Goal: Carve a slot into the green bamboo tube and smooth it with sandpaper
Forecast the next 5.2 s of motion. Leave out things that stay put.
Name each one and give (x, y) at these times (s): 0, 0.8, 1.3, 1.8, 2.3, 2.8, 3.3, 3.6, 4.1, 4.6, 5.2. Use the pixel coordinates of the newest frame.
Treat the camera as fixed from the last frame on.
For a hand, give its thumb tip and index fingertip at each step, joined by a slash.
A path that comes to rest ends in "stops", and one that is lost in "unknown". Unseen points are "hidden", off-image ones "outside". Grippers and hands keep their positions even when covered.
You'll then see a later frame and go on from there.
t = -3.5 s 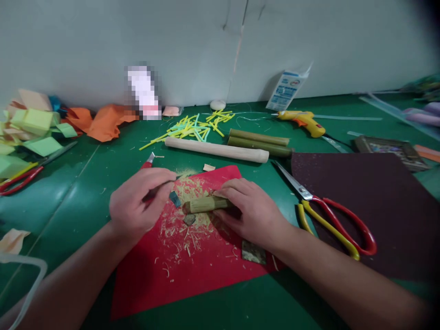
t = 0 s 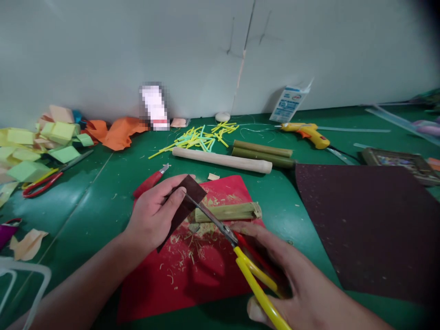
large scissors with red and yellow handles: (241, 252) (240, 251) (239, 250) (239, 250) (240, 251) (242, 257) (241, 256) (240, 252) (243, 251) (243, 250) (267, 236)
dark brown sandpaper strip: (181, 208) (185, 212) (185, 212) (185, 212) (187, 213) (196, 223) (197, 224) (196, 224) (196, 223) (195, 224) (171, 212)
left hand: (185, 188)/(189, 178) (187, 195)/(194, 182) (189, 196)/(196, 183) (190, 197)/(191, 169) (191, 198)/(189, 166) (197, 207)/(187, 167) (198, 209)/(188, 170) (198, 208)/(189, 170) (201, 206)/(194, 169) (202, 207)/(197, 173) (184, 188)/(188, 172)
right hand: (243, 309)/(222, 232) (244, 267)/(228, 225) (244, 266)/(225, 227) (243, 268)/(228, 228) (237, 288)/(227, 231) (241, 319)/(225, 234) (242, 275)/(225, 231) (243, 272)/(225, 230) (239, 269)/(218, 227) (239, 265)/(219, 225) (262, 243)/(242, 217)

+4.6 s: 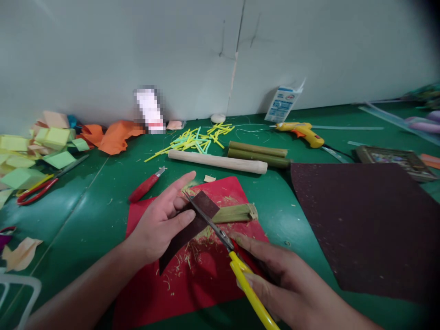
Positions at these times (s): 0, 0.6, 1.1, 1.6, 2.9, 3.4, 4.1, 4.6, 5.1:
large scissors with red and yellow handles: (235, 254) (260, 238) (332, 203) hidden (321, 215) stops
dark brown sandpaper strip: (188, 228) (165, 216) (153, 214) (144, 212) stops
small teal-backed sandpaper rectangle: hidden (213, 195) (213, 195) (213, 195) (198, 213) (193, 199) (198, 206) (200, 202) hidden
left hand: (196, 210)/(191, 175) (178, 191)/(183, 174) (166, 188)/(170, 179) (174, 192)/(178, 184) (193, 219)/(197, 200) (189, 202)/(193, 197) (194, 209)/(203, 201) (200, 205)/(207, 198) (201, 206)/(206, 203)
right hand: (232, 269)/(213, 228) (255, 246)/(237, 219) (324, 213)/(334, 202) (270, 208)/(264, 200) (198, 209)/(207, 208) (238, 223)/(231, 203) (227, 229)/(229, 220) (225, 228)/(229, 220) (225, 228)/(232, 225)

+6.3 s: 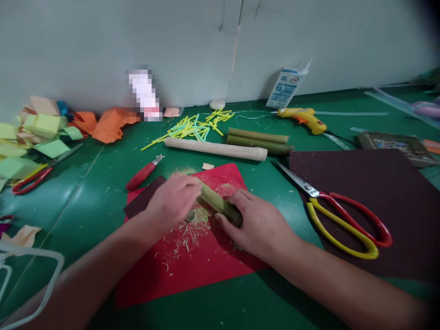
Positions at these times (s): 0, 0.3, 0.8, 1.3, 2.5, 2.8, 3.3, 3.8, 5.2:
right hand: (222, 215)/(230, 210) (222, 215)/(228, 209) (228, 225)/(235, 219) (223, 220)/(233, 217) (222, 221)/(235, 220) (221, 223)/(234, 220) (222, 223)/(235, 222) (220, 224)/(234, 222) (218, 225)/(234, 222)

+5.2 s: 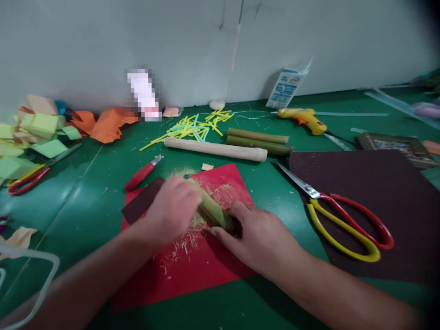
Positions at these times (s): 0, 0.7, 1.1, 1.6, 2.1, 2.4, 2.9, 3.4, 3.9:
left hand: (197, 200)/(202, 200) (200, 203)/(206, 201) (201, 205)/(207, 203) (201, 204)/(204, 204) (201, 207)/(206, 205) (202, 207)/(206, 207) (201, 202)/(207, 199) (207, 213)/(213, 213) (204, 206)/(208, 204)

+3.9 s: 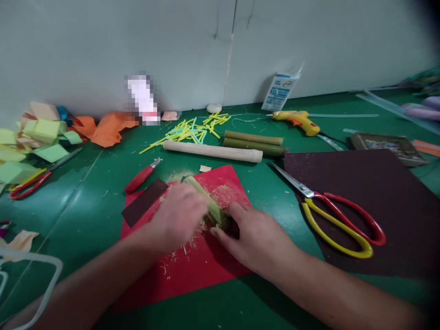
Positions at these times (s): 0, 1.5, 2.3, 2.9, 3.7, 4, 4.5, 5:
left hand: (202, 206)/(206, 204) (197, 198)/(201, 196) (195, 196)/(199, 196) (193, 193)/(198, 191) (206, 212)/(212, 213) (205, 206)/(209, 207) (202, 202)/(207, 203) (197, 195)/(201, 198)

